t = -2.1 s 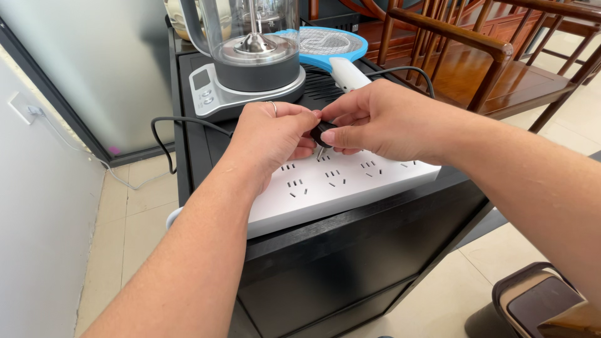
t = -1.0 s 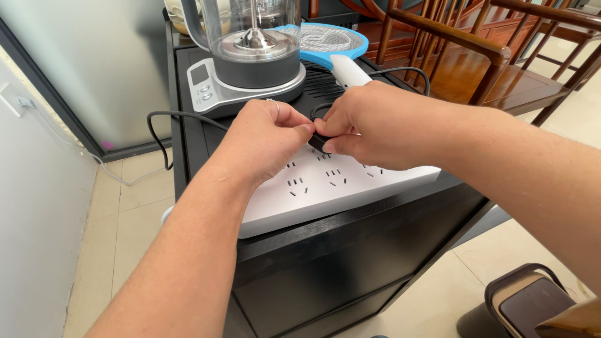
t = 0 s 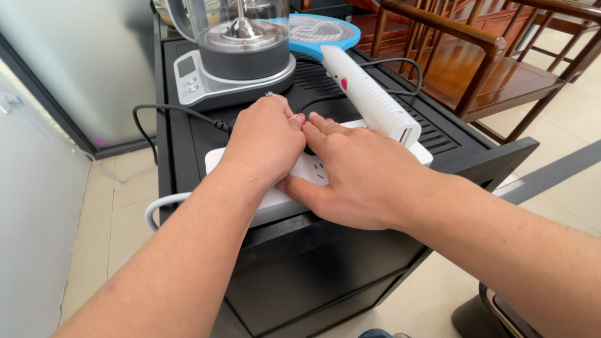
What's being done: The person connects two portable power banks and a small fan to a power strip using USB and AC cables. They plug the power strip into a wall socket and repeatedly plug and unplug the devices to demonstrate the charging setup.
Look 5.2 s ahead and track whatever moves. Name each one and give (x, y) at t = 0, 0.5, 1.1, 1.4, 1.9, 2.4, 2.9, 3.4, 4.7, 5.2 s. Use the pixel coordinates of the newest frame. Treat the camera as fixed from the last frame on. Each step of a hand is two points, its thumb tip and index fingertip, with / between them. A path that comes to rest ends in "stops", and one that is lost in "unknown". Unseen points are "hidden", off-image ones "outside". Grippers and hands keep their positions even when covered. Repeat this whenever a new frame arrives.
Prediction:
black AC plug with cord: (227, 129) (233, 123) (240, 116) (228, 95) (271, 123) (274, 131) (273, 129) (274, 131) (270, 151) (270, 151)
left hand: (302, 117)/(292, 130) (287, 102)/(280, 114) (253, 122)/(234, 117) (257, 100)/(232, 82) (273, 100)/(286, 104) (280, 110)/(286, 110) (284, 103)/(283, 111) (279, 109)/(282, 109) (247, 164)/(225, 140) (254, 165)/(223, 127)
right hand: (290, 181)/(304, 117) (294, 172)/(314, 117) (303, 166)/(318, 119) (309, 132)/(302, 80) (305, 138)/(281, 102) (301, 136)/(282, 115) (300, 138)/(283, 116) (308, 135)/(283, 112) (331, 139)/(315, 138) (321, 140)/(308, 138)

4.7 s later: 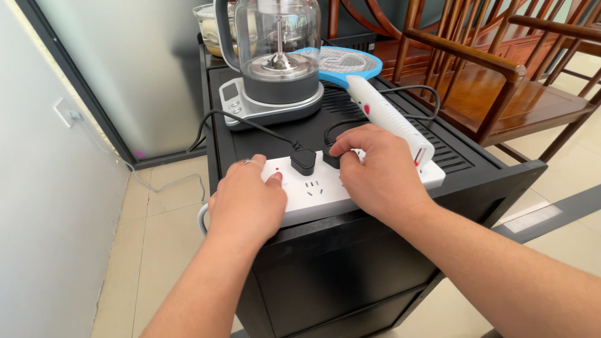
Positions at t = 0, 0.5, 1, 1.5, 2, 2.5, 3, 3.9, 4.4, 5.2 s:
left hand: (275, 176)/(257, 156) (281, 178)/(256, 145) (275, 151)/(241, 149) (413, 175)/(411, 170) outside outside outside outside outside outside
right hand: (348, 156)/(335, 155) (340, 158)/(328, 156) (342, 146)/(337, 129) (422, 187)/(413, 182) outside outside outside outside outside unknown

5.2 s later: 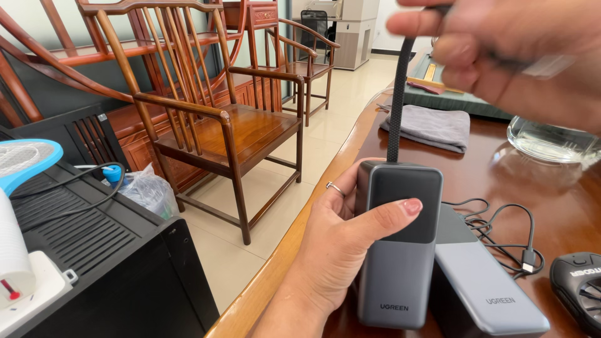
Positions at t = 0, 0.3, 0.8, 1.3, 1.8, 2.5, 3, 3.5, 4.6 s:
gray UGREEN power bank: (398, 244) (410, 247) (406, 248) (399, 246) (394, 240) (385, 256) (396, 267) (395, 291) (395, 291)
gray UGREEN power bank: (482, 277) (482, 277) (482, 277) (482, 277) (482, 277) (460, 281) (470, 277) (480, 227) (507, 236)
left hand: (412, 207)/(404, 176) (428, 215)/(421, 169) (426, 216)/(419, 170) (419, 216)/(411, 173) (406, 203)/(402, 165) (408, 229)/(379, 195) (402, 213)/(357, 174) (482, 195)/(451, 170) (513, 249)/(487, 166)
right hand: (453, 32)/(406, 8) (407, 87)/(399, 37) (407, 92)/(389, 62) (404, 101)/(383, 100) (404, 104)/(387, 84) (416, 235)/(441, 206) (427, 263)/(436, 193) (509, 183)/(494, 149) (503, 153)/(504, 138)

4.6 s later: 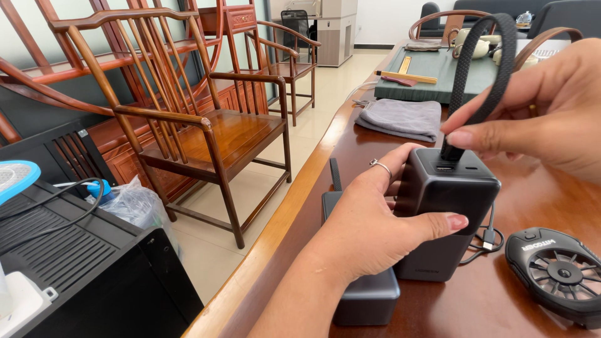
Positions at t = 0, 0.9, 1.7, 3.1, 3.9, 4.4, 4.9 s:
gray UGREEN power bank: (445, 216) (434, 209) (434, 217) (435, 225) (429, 225) (432, 231) (429, 232)
thin black USB cable: (485, 238) (485, 238) (485, 238) (483, 147) (483, 167) (488, 136) (484, 138)
left hand: (463, 227)/(441, 151) (453, 204)/(424, 142) (430, 175)/(393, 147) (460, 204)/(420, 137) (461, 202)/(422, 141) (466, 207)/(421, 136) (466, 213)/(417, 132)
right hand: (458, 138)/(458, 123) (487, 116)/(467, 118) (453, 207)/(432, 217) (496, 146)/(481, 151) (503, 116)/(496, 122) (464, 110)/(461, 109) (457, 123)/(455, 115)

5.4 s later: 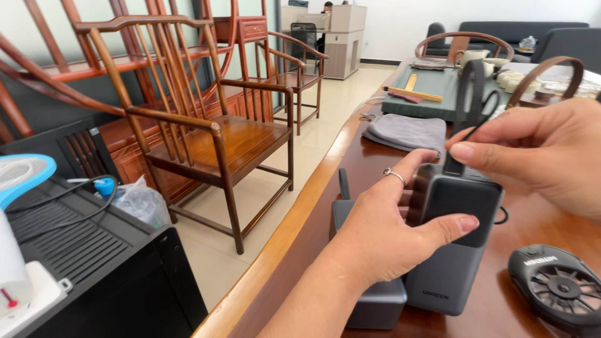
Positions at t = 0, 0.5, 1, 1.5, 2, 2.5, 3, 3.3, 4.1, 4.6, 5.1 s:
gray UGREEN power bank: (453, 239) (449, 223) (447, 232) (443, 262) (420, 233) stops
thin black USB cable: (488, 127) (470, 222) (466, 226) (487, 213) (501, 211) (502, 202) (502, 196) (499, 145) (483, 140) (476, 142) (474, 147)
small black cooling fan: (560, 284) (560, 284) (560, 284) (560, 284) (560, 284) (586, 292) (570, 275) (547, 208) (535, 212) stops
left hand: (474, 227)/(435, 160) (470, 216)/(387, 163) (456, 205)/(376, 169) (447, 219)/(389, 204) (444, 210)/(377, 169) outside/(495, 257) (593, 289)/(536, 260) (554, 224)/(523, 188) (544, 207)/(528, 186) (541, 205)/(522, 186) (541, 207)/(520, 187)
right hand: (460, 152)/(457, 148) (520, 186)/(517, 183) (465, 249)/(477, 245) (539, 192)/(534, 200) outside (564, 177)/(553, 180) (558, 177)/(541, 180) (589, 136)/(568, 146) (567, 139)/(549, 144) (562, 142)/(548, 148) (559, 148)/(541, 155)

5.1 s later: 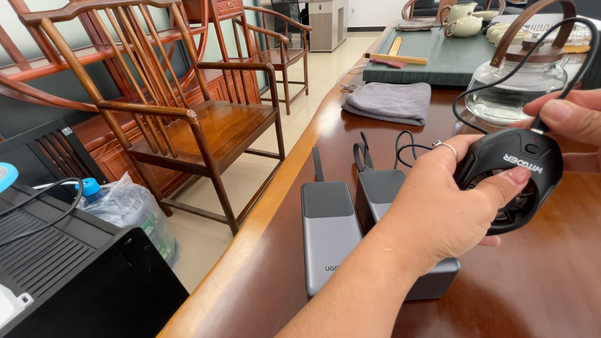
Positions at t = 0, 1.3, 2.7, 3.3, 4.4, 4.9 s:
thin black USB cable: (457, 113) (485, 148) (464, 174) hidden hidden hidden
small black cooling fan: (511, 180) (537, 246) hidden hidden hidden hidden
left hand: (525, 172)/(505, 152) (508, 181)/(485, 170) (363, 226)/(354, 227) (286, 264)/(272, 264) (26, 309)/(15, 315) outside
right hand: (547, 105)/(530, 114) (518, 170)/(508, 191) (422, 236)/(456, 243) (352, 241)/(385, 246) (82, 257)/(128, 234) (77, 261)/(132, 233)

